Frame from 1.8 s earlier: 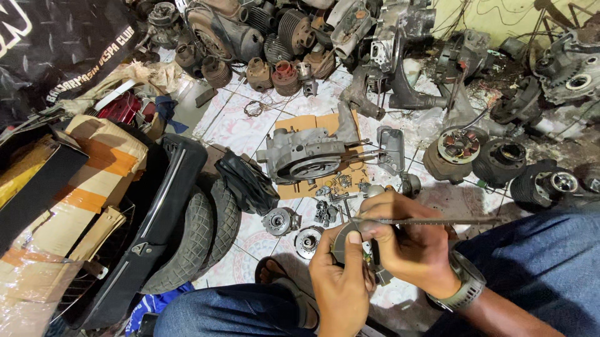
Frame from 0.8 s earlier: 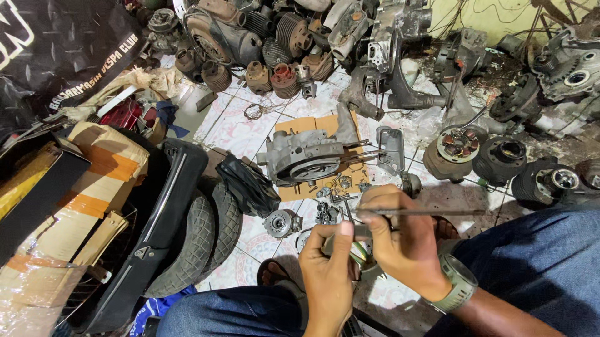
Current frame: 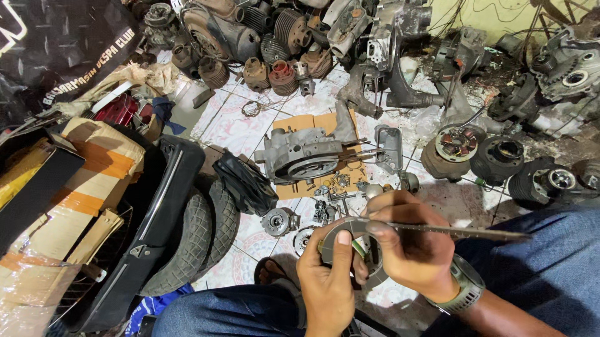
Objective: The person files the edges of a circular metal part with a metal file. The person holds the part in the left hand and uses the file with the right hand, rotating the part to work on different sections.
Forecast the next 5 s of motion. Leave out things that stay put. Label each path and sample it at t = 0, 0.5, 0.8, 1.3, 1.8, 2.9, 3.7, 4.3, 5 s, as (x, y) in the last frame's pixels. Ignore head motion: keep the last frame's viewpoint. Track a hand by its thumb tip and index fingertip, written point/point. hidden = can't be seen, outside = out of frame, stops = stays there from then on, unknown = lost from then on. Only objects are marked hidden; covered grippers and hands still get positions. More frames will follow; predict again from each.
ring-shaped grey clutch plate: (354, 251) (355, 254) (355, 254) (356, 254) (355, 256) (355, 257) (356, 256) (341, 245) (340, 245)
long thin metal file: (444, 229) (431, 233) (430, 233) (430, 233) (429, 234) (428, 231) (426, 231) (412, 217) (395, 252)
left hand: (345, 239)/(354, 233) (345, 239)/(352, 233) (344, 239)/(351, 233) (344, 240)/(349, 233) (344, 240)/(350, 233) (345, 240)/(351, 235) (346, 239)/(353, 234) (324, 230)/(331, 220) (339, 224)/(326, 241)
right hand: (380, 234)/(377, 223) (372, 231)/(365, 231) (373, 234)/(369, 229) (371, 232)/(364, 236) (372, 237)/(362, 237) (368, 230)/(361, 241) (369, 231)/(362, 241) (372, 213)/(355, 209) (354, 230)/(360, 232)

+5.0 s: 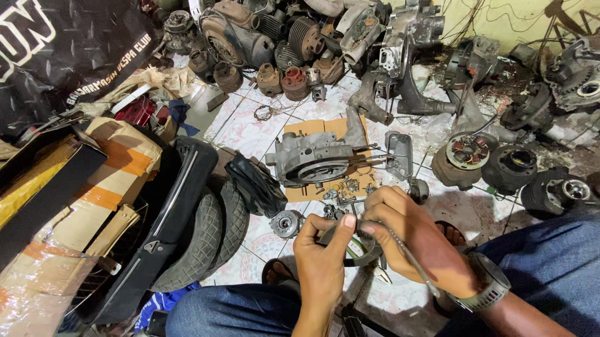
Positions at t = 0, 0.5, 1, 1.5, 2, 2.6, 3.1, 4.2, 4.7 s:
ring-shaped grey clutch plate: (351, 243) (357, 239) (367, 249) (374, 254) (376, 257) (374, 260) stops
long thin metal file: (405, 251) (442, 223) (459, 222) (462, 220) (460, 221) (454, 231) (457, 239) (456, 243) (449, 240)
left hand: (350, 223)/(337, 239) (344, 225)/(358, 223) (356, 237)/(367, 229) (369, 241)/(374, 239) (371, 243)/(373, 239) (370, 243)/(376, 242) (373, 247)/(372, 240) stops
right hand: (366, 228)/(370, 231) (391, 206)/(387, 203) (401, 225)/(393, 213) (403, 230)/(397, 219) (398, 232)/(401, 225) (397, 238)/(390, 227) (399, 239)/(394, 232) (392, 239)/(395, 235) (382, 231)/(383, 240)

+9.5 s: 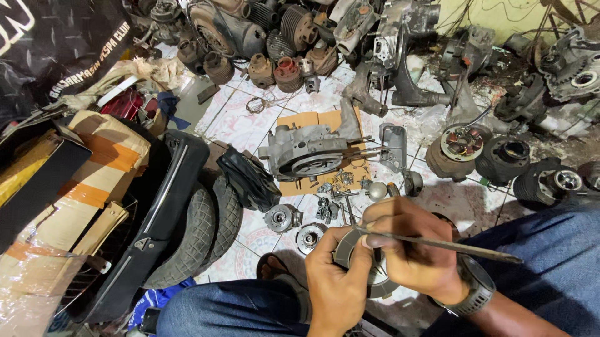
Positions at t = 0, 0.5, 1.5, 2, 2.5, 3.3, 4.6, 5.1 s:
ring-shaped grey clutch plate: (367, 261) (367, 261) (363, 256) (361, 253) (360, 249) (361, 255) stops
long thin metal file: (439, 244) (441, 243) (458, 207) (438, 205) (453, 204) (450, 226) (440, 248) (441, 250)
left hand: (365, 243)/(366, 245) (365, 243)/(365, 246) (357, 240)/(355, 238) (329, 229)/(358, 232) (354, 235)/(356, 229) (357, 240)/(363, 234) (355, 241)/(359, 235) (357, 242)/(357, 235)
right hand: (377, 231)/(373, 240) (376, 230)/(371, 240) (396, 213)/(393, 210) (387, 209)/(379, 202) (395, 212)/(390, 204) (393, 232)/(381, 222) (383, 234)/(369, 231) (383, 234)/(371, 235)

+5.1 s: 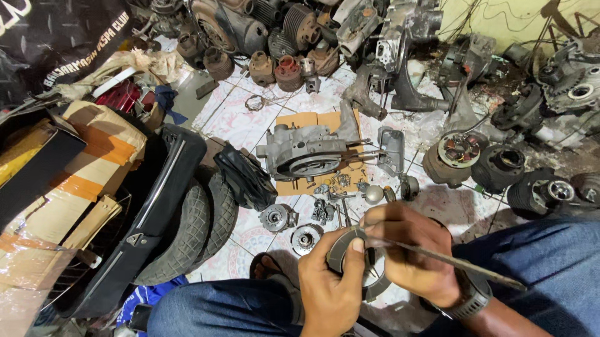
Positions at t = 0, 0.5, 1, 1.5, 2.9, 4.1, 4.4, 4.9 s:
long thin metal file: (442, 257) (447, 262) (451, 261) (450, 265) (451, 266) (444, 268) (445, 264) (451, 225)
right hand: (385, 239)/(373, 241) (388, 240)/(373, 245) (385, 238)/(374, 247) (385, 237)/(377, 249) (390, 238)/(376, 250) (374, 240)/(371, 251) (379, 235)/(371, 247) (385, 226)/(381, 219)

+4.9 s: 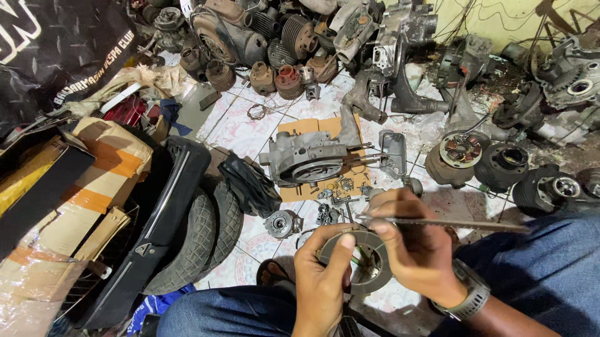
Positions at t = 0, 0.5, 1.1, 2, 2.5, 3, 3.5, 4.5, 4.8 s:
ring-shaped grey clutch plate: (355, 261) (354, 260) (341, 264) (344, 269) (345, 271) (343, 271) (346, 273) (350, 264) (351, 266)
long thin metal file: (444, 223) (446, 219) (428, 209) (421, 224) (418, 224) (416, 222) (417, 222) (432, 243) (433, 249)
left hand: (349, 241)/(355, 237) (348, 245)/(347, 239) (342, 248)/(343, 241) (349, 249)/(349, 249) (350, 251)/(350, 252) (348, 251)/(348, 250) (352, 252)/(352, 252) (343, 243)/(344, 244) (347, 247)/(349, 246)
right hand: (381, 226)/(377, 219) (383, 226)/(383, 214) (379, 236)/(368, 233) (376, 231)/(363, 243) (372, 238)/(365, 247) (388, 236)/(363, 245) (389, 238)/(365, 248) (364, 243)/(362, 236) (364, 245)/(365, 239)

